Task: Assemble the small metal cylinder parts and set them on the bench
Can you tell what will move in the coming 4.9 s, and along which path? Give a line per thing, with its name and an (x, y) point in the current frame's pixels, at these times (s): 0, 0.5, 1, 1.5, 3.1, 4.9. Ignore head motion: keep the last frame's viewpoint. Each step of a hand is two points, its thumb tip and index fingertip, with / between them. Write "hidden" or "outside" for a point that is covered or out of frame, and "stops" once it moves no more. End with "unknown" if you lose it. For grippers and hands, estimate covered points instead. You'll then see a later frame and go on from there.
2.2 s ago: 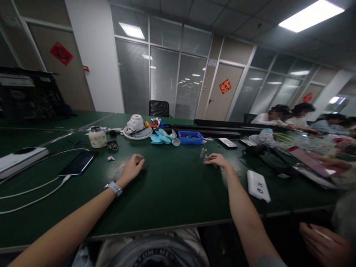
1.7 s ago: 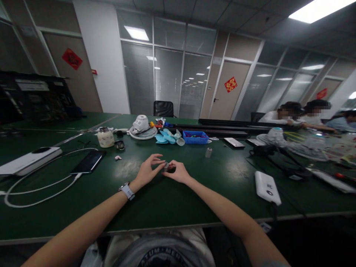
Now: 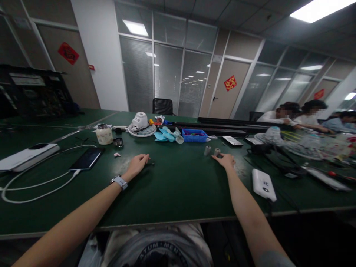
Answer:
left hand: (149, 155)/(150, 162) (143, 156)/(147, 160) (146, 155)/(147, 162) (146, 155)/(147, 162) (134, 151)/(132, 148) (112, 154)/(110, 152)
right hand: (214, 156)/(220, 154) (158, 175)/(156, 162) (159, 170)/(157, 164) (218, 145)/(218, 143) (204, 148)/(204, 141) (206, 152)/(208, 145)

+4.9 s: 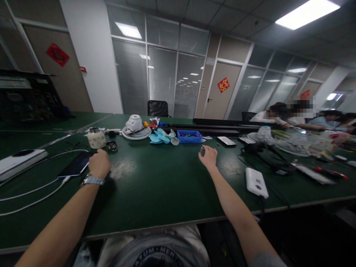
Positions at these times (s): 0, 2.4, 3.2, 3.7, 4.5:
small metal cylinder: (202, 152) (154, 169) stops
left hand: (104, 159)/(102, 156) (156, 152)/(155, 145) (156, 163)/(156, 164) stops
right hand: (200, 153)/(203, 146) (153, 174)/(155, 164) (155, 174)/(156, 169) (154, 176)/(156, 169) (153, 175)/(158, 172)

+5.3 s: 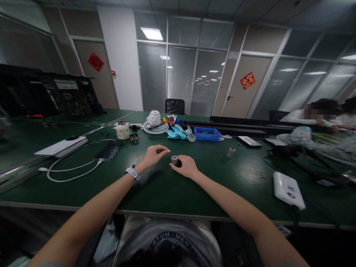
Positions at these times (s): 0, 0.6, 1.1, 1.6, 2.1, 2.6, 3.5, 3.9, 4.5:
small metal cylinder: (231, 152) (231, 152) (231, 152) (231, 152) (231, 152) hidden hidden (229, 153) (174, 160)
small metal cylinder: (174, 161) (179, 159) (204, 150) (218, 149) stops
left hand: (170, 151)/(169, 152) (166, 151)/(164, 159) (162, 153)/(163, 160) (165, 151)/(164, 158) (166, 152)/(165, 158) (166, 151)/(166, 157) (167, 151)/(166, 157) (167, 151)/(167, 157) (169, 153)/(169, 155)
right hand: (171, 165)/(175, 161) (175, 164)/(177, 160) (200, 152)/(202, 151) (197, 148)/(201, 140) (171, 160)/(171, 159) (222, 143)/(221, 143) (225, 145)/(230, 142) (224, 156)/(228, 153) (168, 166)/(171, 161)

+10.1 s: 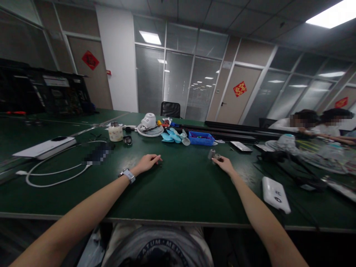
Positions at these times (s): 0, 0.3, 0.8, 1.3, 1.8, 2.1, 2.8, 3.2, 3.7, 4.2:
small metal cylinder: (211, 154) (211, 154) (211, 154) (211, 154) (211, 154) (211, 154) (211, 154) (211, 155) (174, 161) (171, 162)
left hand: (161, 156)/(161, 161) (161, 155)/(161, 159) (159, 154)/(158, 156) (160, 154)/(159, 157) (160, 155)/(159, 157) (160, 155)/(160, 158) (160, 155)/(160, 158) (161, 156)/(160, 158) (164, 157)/(163, 156) (174, 157)/(172, 152)
right hand: (213, 159)/(214, 159) (213, 154)/(222, 150) (160, 166)/(161, 164) (221, 151)/(222, 151) (219, 154)/(220, 154) (213, 161)/(219, 155) (213, 156)/(219, 151) (210, 152)/(214, 152) (171, 162)/(175, 159) (169, 165)/(173, 159)

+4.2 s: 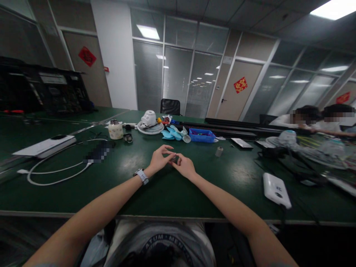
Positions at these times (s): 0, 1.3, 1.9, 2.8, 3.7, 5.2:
small metal cylinder: (172, 159) (174, 160) (172, 165) (173, 161) (173, 163) (208, 150)
left hand: (175, 154)/(173, 150) (156, 153)/(158, 158) (155, 154)/(155, 160) stops
right hand: (170, 163)/(174, 157) (170, 164)/(173, 158) (170, 169)/(172, 161) (169, 167)/(174, 162) (171, 165)/(173, 163) (185, 153)/(186, 148)

